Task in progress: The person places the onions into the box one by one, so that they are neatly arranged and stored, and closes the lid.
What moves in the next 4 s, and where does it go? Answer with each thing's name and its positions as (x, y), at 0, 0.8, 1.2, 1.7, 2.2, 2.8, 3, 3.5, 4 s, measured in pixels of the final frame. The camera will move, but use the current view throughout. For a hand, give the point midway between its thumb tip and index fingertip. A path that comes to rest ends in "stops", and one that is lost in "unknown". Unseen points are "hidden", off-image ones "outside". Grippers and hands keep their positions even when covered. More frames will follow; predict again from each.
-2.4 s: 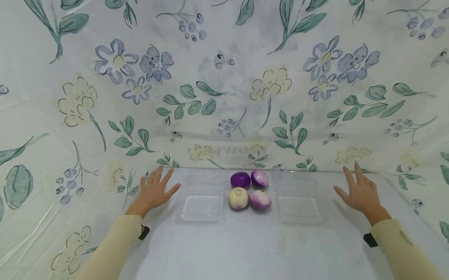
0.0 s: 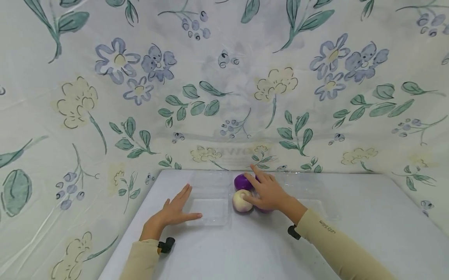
cream-white onion: (242, 201) (241, 201) (240, 199) (253, 188) (261, 188) (257, 184) (251, 180) (225, 184) (210, 194)
right hand: (233, 184) (225, 200) (224, 199) (237, 184) (246, 182) (242, 180) (234, 176) (209, 182) (194, 191)

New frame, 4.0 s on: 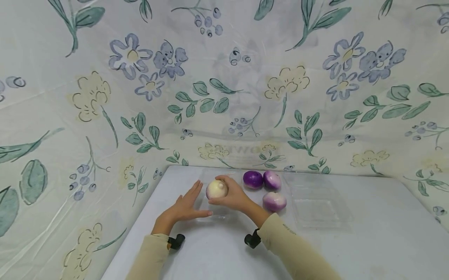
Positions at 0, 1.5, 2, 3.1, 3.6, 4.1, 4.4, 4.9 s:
cream-white onion: (217, 191) (207, 202) stops
right hand: (202, 188) (195, 199) (195, 198) (200, 191) (205, 188) (210, 184) (214, 182) (222, 176)

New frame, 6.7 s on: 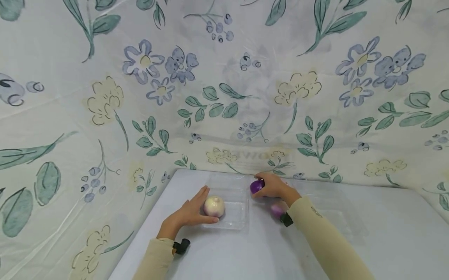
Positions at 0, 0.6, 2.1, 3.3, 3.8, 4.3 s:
dark purple onion: (258, 187) (258, 191) (259, 187) (258, 185) (252, 187) (241, 193)
right hand: (242, 185) (241, 190) (243, 186) (239, 183) (234, 185) (226, 191)

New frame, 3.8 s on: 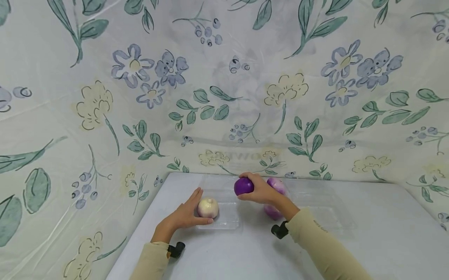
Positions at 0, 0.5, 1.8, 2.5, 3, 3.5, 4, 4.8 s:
dark purple onion: (244, 187) (234, 194) (226, 205) stops
right hand: (227, 186) (219, 192) (211, 204) stops

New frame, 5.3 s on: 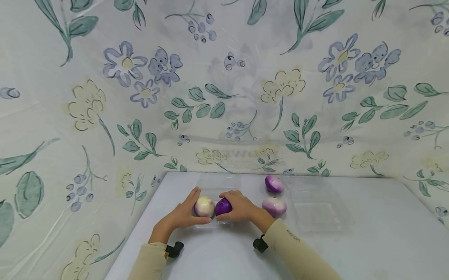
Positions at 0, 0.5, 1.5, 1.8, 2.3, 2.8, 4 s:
right hand: (207, 206) (210, 201) (220, 181) (220, 178) (221, 179) (225, 181) (227, 184)

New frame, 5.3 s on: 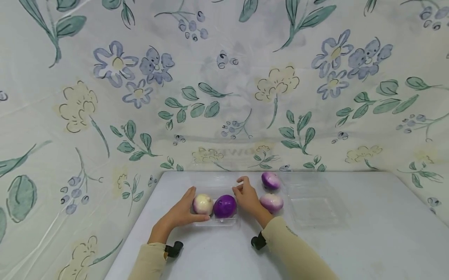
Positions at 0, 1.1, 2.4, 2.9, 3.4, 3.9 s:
left hand: (191, 200) (189, 200) (181, 194) stops
right hand: (224, 184) (225, 183) (229, 182) (229, 185) (227, 189) (228, 193)

